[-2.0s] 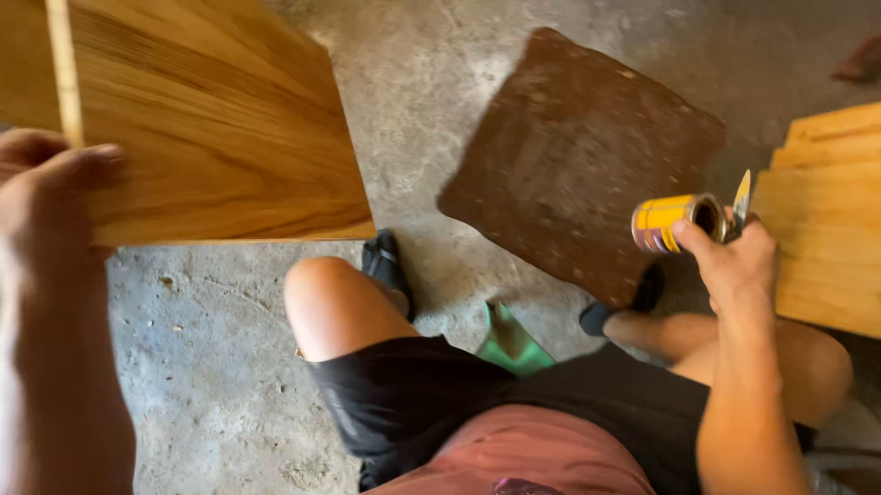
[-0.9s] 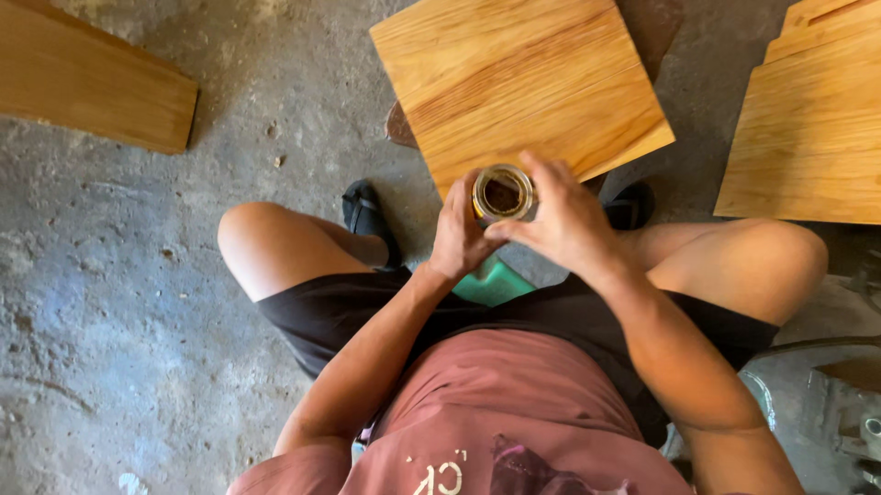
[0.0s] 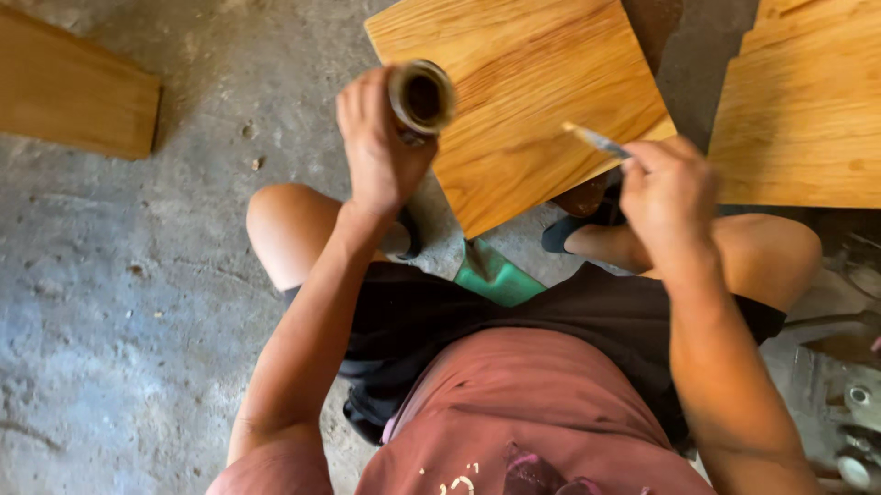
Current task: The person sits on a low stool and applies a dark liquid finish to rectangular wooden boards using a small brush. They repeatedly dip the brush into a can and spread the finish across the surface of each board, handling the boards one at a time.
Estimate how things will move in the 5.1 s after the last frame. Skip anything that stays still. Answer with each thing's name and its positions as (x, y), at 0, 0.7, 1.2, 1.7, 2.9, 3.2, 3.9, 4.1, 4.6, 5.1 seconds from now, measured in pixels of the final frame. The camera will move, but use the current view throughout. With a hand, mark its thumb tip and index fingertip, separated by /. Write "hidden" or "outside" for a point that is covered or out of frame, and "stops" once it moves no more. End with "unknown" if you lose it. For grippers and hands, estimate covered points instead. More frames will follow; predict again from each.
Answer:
small open can with yellow label: (420, 102) (475, 98) (469, 94) (471, 93) (492, 95) (490, 95) (493, 98) (493, 97) (505, 98) (507, 97)
small blade-like applicator: (603, 143) (571, 125) (527, 156) (546, 144) (629, 87) (606, 76) (606, 80) (629, 83) (618, 81) (640, 34)
left hand: (426, 130)/(399, 70) (484, 133)/(459, 64) (480, 130)/(454, 63) (482, 133)/(458, 65) (494, 137)/(477, 67) (495, 137)/(477, 66) (496, 137)/(476, 66) (497, 138)/(478, 68) (506, 138)/(492, 68) (510, 137)/(495, 65)
right hand: (625, 160)/(622, 151) (587, 162)/(579, 138) (562, 176)/(551, 154) (569, 167)/(559, 147) (613, 140)/(607, 121) (602, 116)/(597, 94) (605, 123)/(593, 105) (616, 127)/(607, 108) (641, 113)/(640, 97) (632, 73)/(632, 52)

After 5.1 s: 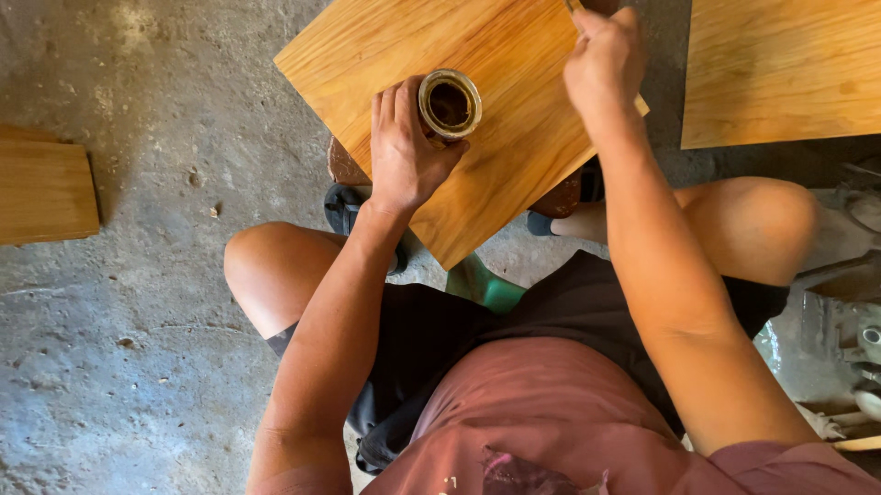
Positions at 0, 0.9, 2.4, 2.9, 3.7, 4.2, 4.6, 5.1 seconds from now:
small open can with yellow label: (447, 106) (451, 104) (439, 103) (437, 105) (426, 99) (416, 102) (413, 99) (403, 93)
small blade-like applicator: (574, 7) (594, 26) outside outside outside hidden hidden hidden
left hand: (460, 144)/(427, 78) (464, 141)/(427, 75) (455, 140)/(413, 79) (455, 140)/(411, 81) (445, 136)/(397, 76) (437, 136)/(386, 80) (436, 130)/(379, 74) (427, 128)/(371, 72)
right hand: (574, 48)/(570, 27) (602, 54)/(606, 34) (592, 5)/(600, 7) outside outside outside outside outside

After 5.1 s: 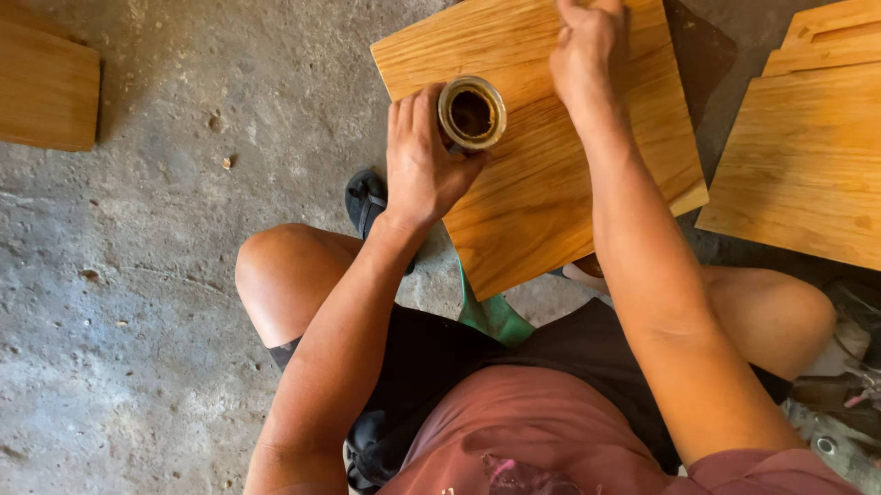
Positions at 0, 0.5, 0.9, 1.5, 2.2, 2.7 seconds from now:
small open can with yellow label: (471, 115) (428, 99) (438, 118) (433, 130) (416, 127) (410, 124)
small blade-like applicator: hidden (570, 29) (440, 107) (527, 114) (507, 182) (475, 197)
left hand: (483, 155)/(447, 88) (453, 136)/(402, 75) (450, 142)/(407, 87) (434, 153)/(398, 101) (430, 153)/(386, 101) (429, 152)/(383, 104)
right hand: (587, 14)/(579, 13) (583, 45)/(575, 43) (508, 99)/(490, 98) (565, 134)/(556, 137) (530, 207)/(511, 186) (515, 208)/(497, 195)

